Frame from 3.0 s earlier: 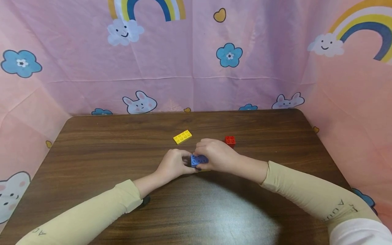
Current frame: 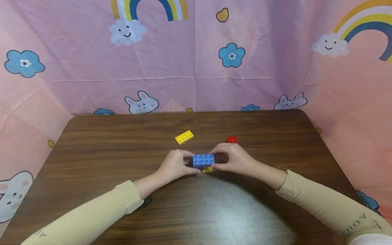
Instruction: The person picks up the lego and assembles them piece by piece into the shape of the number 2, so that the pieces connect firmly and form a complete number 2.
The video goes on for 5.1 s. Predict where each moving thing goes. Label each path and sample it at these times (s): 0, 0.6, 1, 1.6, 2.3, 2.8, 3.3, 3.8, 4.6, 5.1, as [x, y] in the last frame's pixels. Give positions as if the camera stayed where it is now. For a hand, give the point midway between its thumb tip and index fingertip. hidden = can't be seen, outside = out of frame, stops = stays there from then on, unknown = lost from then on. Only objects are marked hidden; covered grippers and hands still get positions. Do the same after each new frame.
right hand: [203, 162] [203, 162] [203, 162] [204, 162] [204, 161] [207, 160] [211, 160] [217, 153] [224, 137] [226, 136]

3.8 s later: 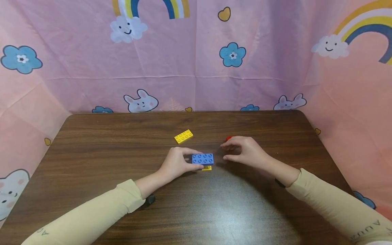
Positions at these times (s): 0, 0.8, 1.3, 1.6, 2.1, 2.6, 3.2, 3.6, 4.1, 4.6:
red square lego brick: [229, 139] [229, 139] [232, 140] [232, 139] [232, 140] [233, 139] [231, 141] [226, 143] [222, 144] [218, 144]
right hand: [217, 153] [224, 137] [225, 136] [225, 139] [225, 139] [225, 139] [222, 141] [217, 143] [212, 144] [210, 144]

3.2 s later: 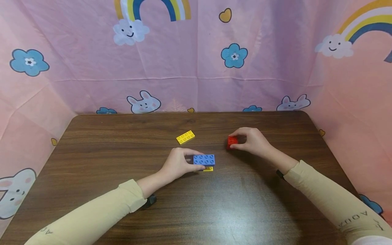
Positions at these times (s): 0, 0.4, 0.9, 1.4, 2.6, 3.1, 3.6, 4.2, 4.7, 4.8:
red square lego brick: [233, 142] [228, 144] [223, 145] [219, 145] [212, 153] stops
right hand: [224, 142] [219, 143] [214, 145] [211, 145] [202, 155] stops

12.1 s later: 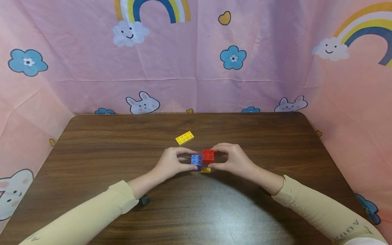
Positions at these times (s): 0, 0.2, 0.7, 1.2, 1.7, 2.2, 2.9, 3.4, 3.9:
left hand: [191, 160] [185, 157] [174, 145] [173, 137] [179, 134] stops

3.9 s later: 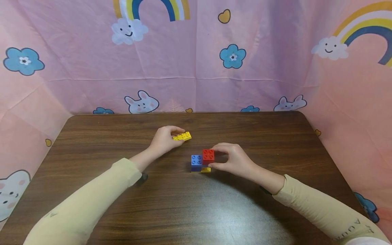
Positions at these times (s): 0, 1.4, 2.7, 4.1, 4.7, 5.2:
flat yellow lego plate: [182, 137] [197, 143] [202, 154] stops
left hand: [178, 136] [194, 143] [200, 155] stops

